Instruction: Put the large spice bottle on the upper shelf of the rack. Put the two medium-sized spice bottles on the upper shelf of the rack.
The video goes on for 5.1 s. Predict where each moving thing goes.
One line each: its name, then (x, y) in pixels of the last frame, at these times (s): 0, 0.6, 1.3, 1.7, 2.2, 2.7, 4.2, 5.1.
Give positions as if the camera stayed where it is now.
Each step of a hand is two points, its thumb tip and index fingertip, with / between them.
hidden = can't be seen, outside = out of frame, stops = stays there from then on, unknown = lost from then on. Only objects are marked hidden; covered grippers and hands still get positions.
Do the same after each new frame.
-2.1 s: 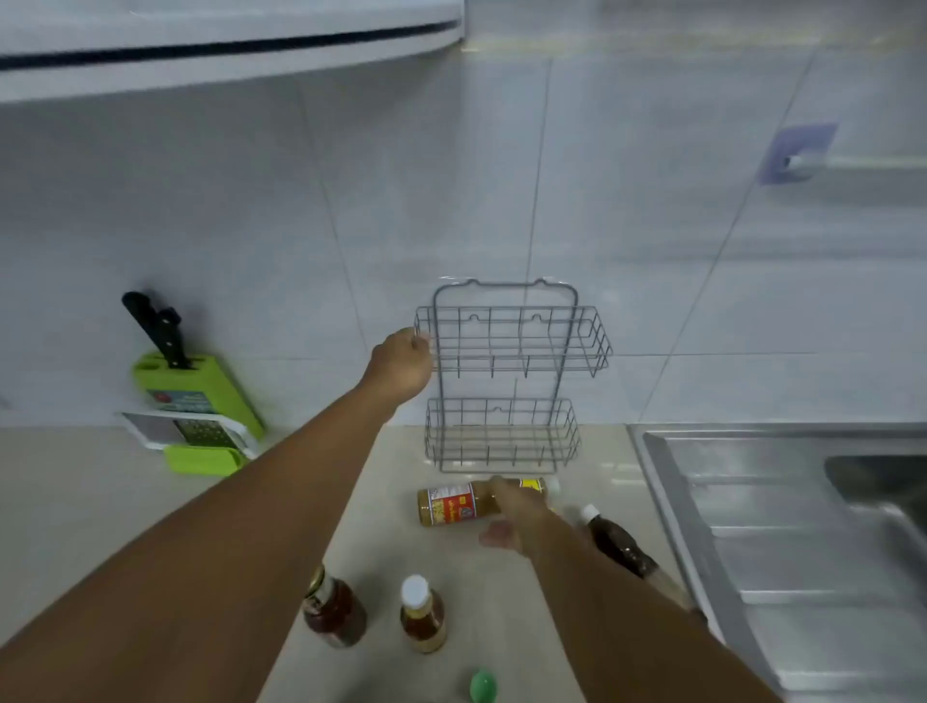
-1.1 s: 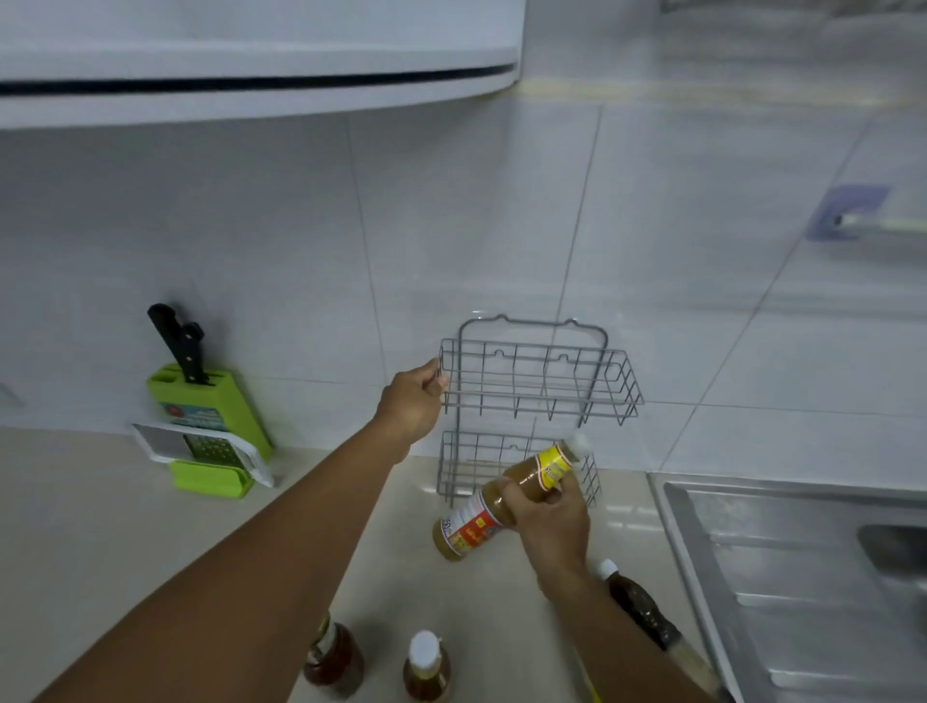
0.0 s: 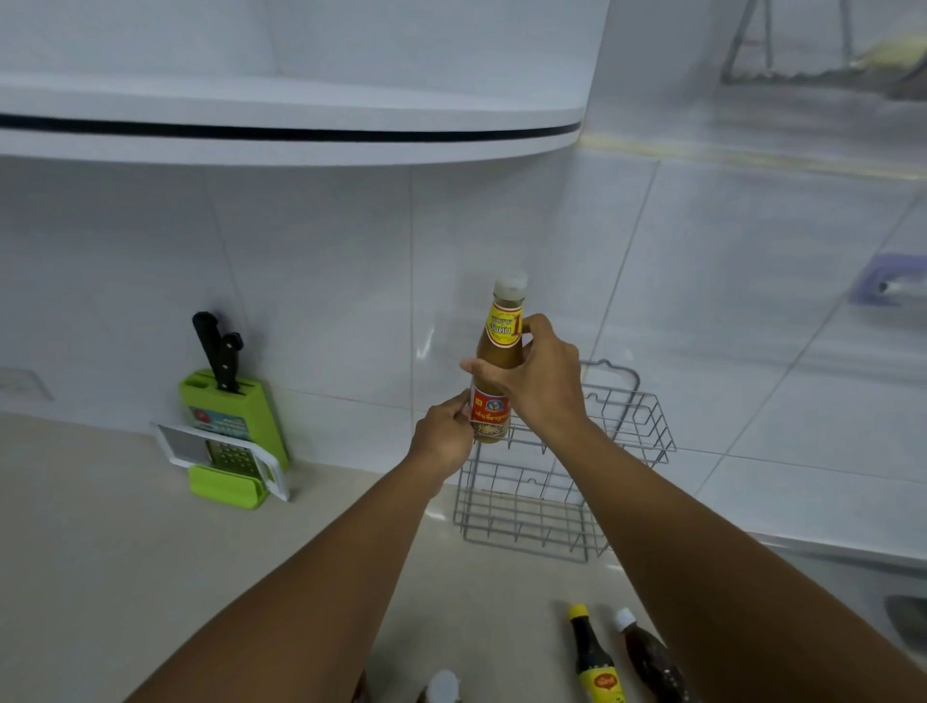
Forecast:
Maggi bottle with yellow cap: (595, 665) (595, 665) outside (622, 702) (641, 436) (570, 377) (547, 389) (539, 386)
dark brown bottle with white cap: (656, 667) (656, 667) (681, 694) (696, 691) (723, 442) (622, 369) (588, 390) (582, 385)
red sauce bottle with gold cap: (352, 688) (352, 688) (352, 688) (352, 688) hidden hidden hidden (326, 700)
left hand: (467, 401)/(475, 386) (490, 447)/(478, 451) (629, 684)/(602, 676) (644, 684)/(613, 665) (665, 433)/(642, 382) (570, 391)/(578, 360) (559, 355)/(543, 314) outside/(320, 662)
right hand: (466, 359)/(514, 325) (509, 397)/(537, 354) (653, 700)/(674, 654) (668, 685)/(677, 648) (691, 413)/(716, 388) (603, 372)/(635, 331) (576, 401)/(592, 368) outside/(325, 643)

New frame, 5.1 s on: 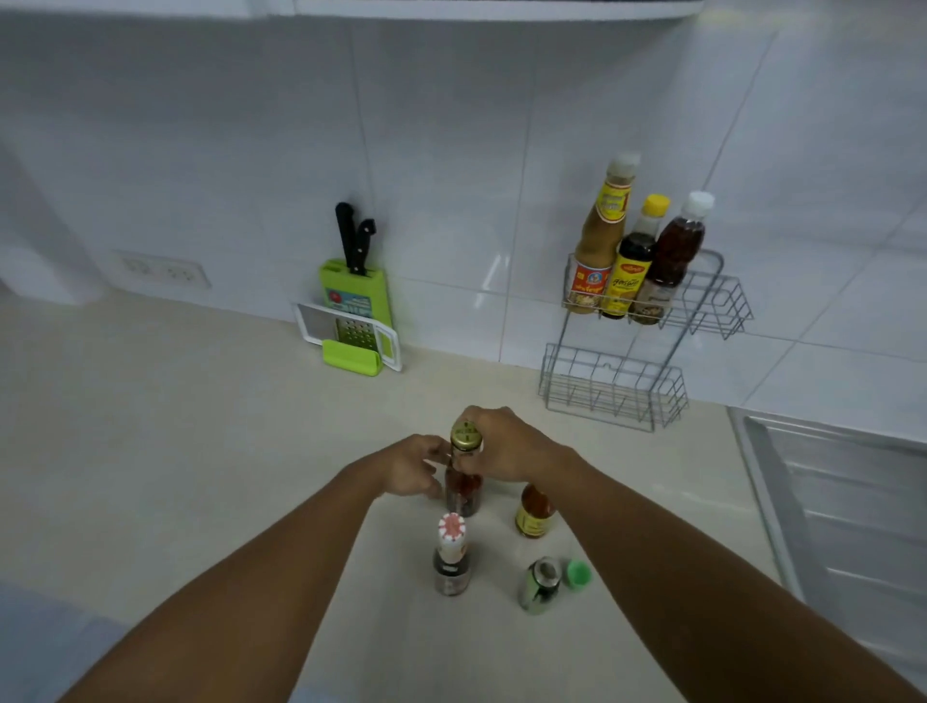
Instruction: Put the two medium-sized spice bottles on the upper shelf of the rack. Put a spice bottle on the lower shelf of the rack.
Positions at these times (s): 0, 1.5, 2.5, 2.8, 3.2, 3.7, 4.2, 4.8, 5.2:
red sauce bottle with gold cap: (463, 473) (561, 334) (617, 338) (601, 356) (581, 355) (567, 357) stops
left hand: (435, 495)/(449, 461) (583, 367)/(581, 340) (607, 380)/(595, 316) (539, 377)/(533, 352) (539, 384)/(540, 383) (544, 383)/(556, 386) (544, 380)/(557, 377) (506, 414)/(524, 400) (504, 488)/(519, 457)
right hand: (458, 467)/(460, 438) (622, 239)/(613, 285) (604, 335)/(610, 323) (595, 360)/(608, 336) (578, 356)/(590, 340) (558, 347)/(571, 339) (567, 358)/(573, 334) (596, 387)/(586, 363) (538, 494)/(534, 468)

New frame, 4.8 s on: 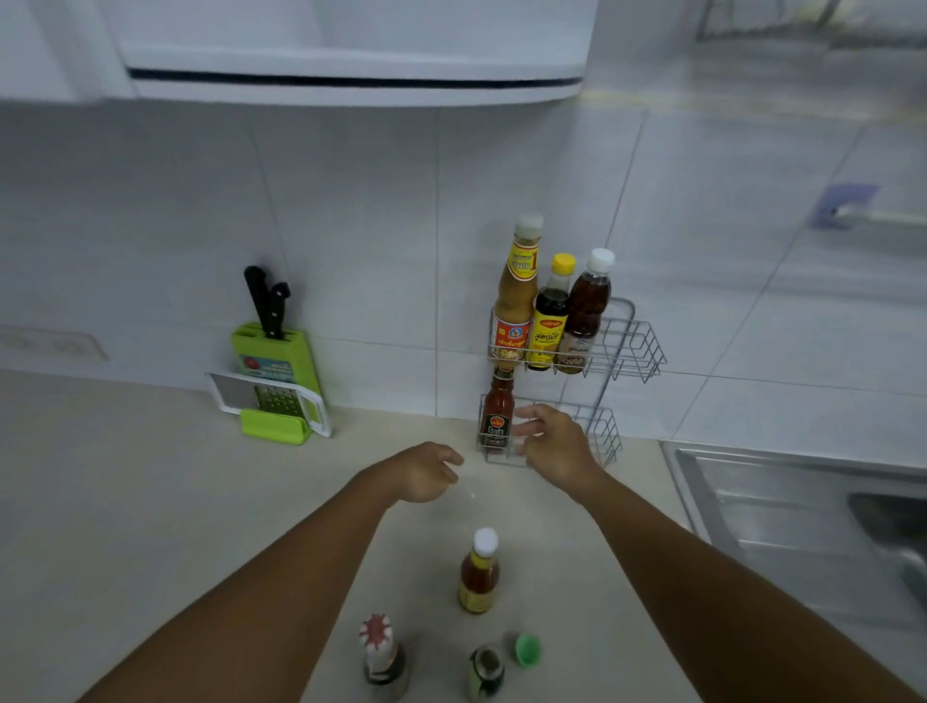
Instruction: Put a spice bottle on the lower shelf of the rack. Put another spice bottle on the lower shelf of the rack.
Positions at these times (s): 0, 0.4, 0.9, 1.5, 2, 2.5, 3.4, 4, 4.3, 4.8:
small orange sauce bottle with white cap: (479, 573) (478, 574) (475, 502) (523, 469) (551, 458) (569, 413) (532, 415) stops
left hand: (438, 482)/(457, 463) (439, 569)/(456, 527) (500, 544)/(503, 507) (552, 503)/(549, 474) (584, 487)/(563, 444) (510, 422)/(500, 391) (513, 401)/(501, 385) (509, 408)/(494, 391) (493, 428)/(466, 401) (486, 577)/(522, 536)
right hand: (528, 444)/(517, 418) (475, 572)/(470, 540) (492, 462)/(509, 474) (583, 399)/(566, 417) (559, 413)/(569, 442) (562, 405)/(576, 397) (524, 415)/(535, 405) (520, 419)/(532, 407) (535, 432)/(555, 404) (536, 637)/(513, 592)

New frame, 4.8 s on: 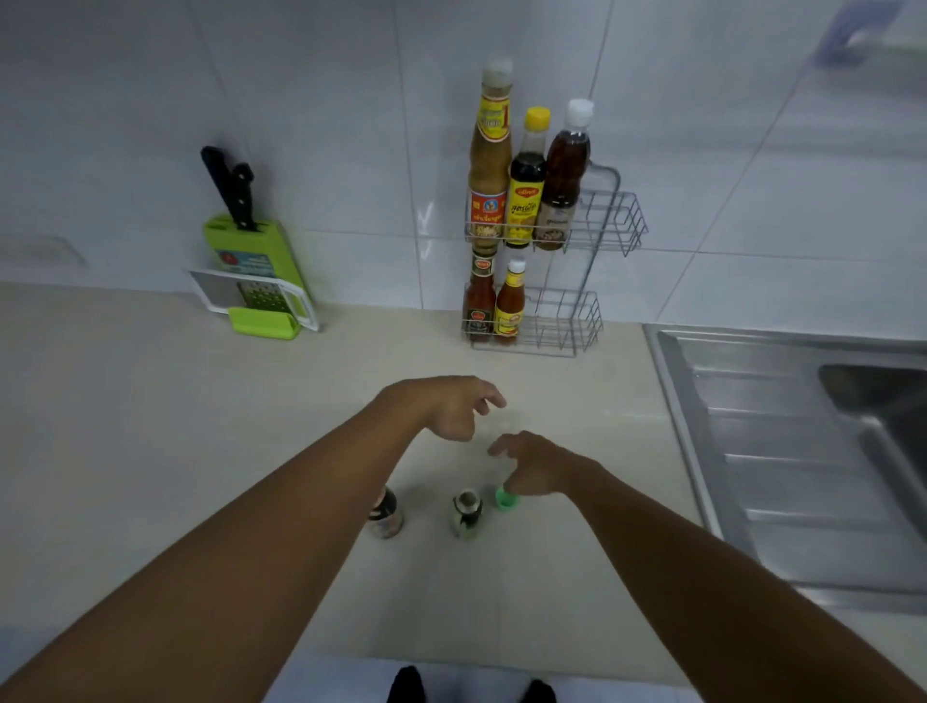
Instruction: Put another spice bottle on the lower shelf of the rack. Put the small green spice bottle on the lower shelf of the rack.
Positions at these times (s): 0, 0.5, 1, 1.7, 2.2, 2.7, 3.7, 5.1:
small green-label bottle: (466, 512) (462, 517) (508, 462) (519, 390) (503, 405) (531, 358) (535, 370) (557, 288)
green bottle cap: (505, 497) (510, 513) (523, 415) (567, 321) (541, 321) (559, 322) (564, 316) (581, 272)
left hand: (462, 434)/(497, 401) (482, 550)/(459, 506) (528, 466)/(522, 437) (541, 346)/(590, 378) (528, 369)/(565, 395) (564, 378)/(545, 361) (578, 369)/(570, 366) (529, 331)/(514, 305)
right hand: (511, 486)/(493, 454) (509, 531)/(499, 496) (530, 433)/(515, 396) (585, 338)/(551, 307) (567, 335)/(536, 306) (560, 330)/(548, 309) (555, 268)/(575, 314) (554, 283)/(563, 277)

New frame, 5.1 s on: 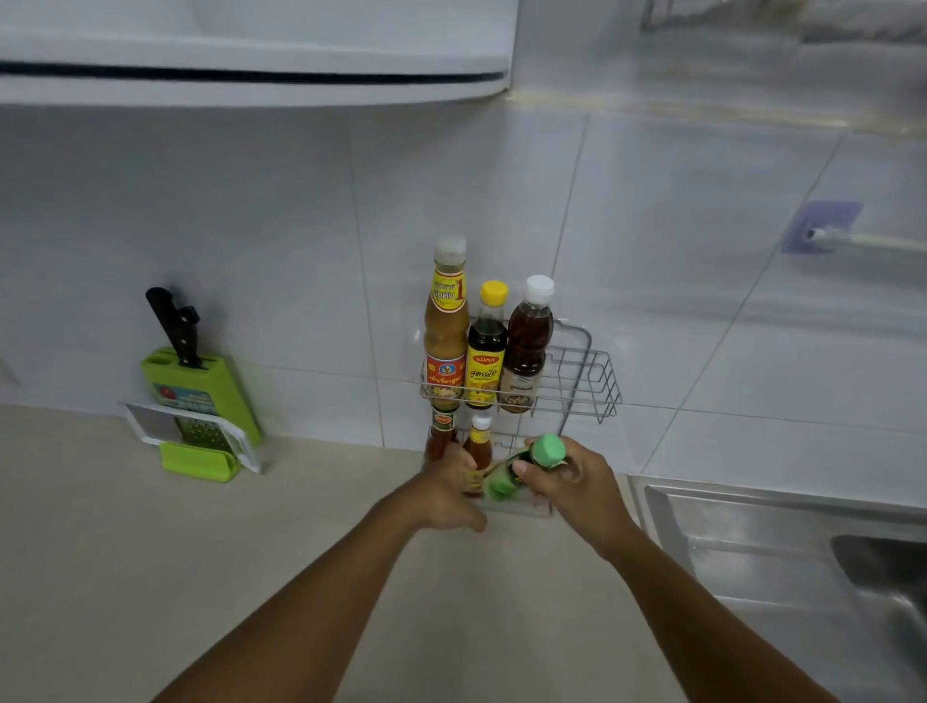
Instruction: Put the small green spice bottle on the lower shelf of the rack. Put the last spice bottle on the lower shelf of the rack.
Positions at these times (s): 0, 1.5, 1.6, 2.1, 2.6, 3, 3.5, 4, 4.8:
green bottle cap: (547, 449) (509, 450) stops
dark bottle with red-and-white cap: outside outside outside outside outside outside (381, 701) (488, 577) (572, 455)
left hand: (487, 517)/(474, 475) (410, 498)/(401, 468) (395, 507)/(395, 478) outside/(266, 685) outside outside outside (515, 638)/(497, 558) (434, 520)/(419, 480)
right hand: (516, 464)/(527, 454) (497, 484)/(528, 442) (498, 484)/(528, 444) outside/(294, 682) outside (342, 580)/(347, 573) (459, 538)/(440, 559) (504, 524)/(509, 542) (555, 467)/(573, 449)

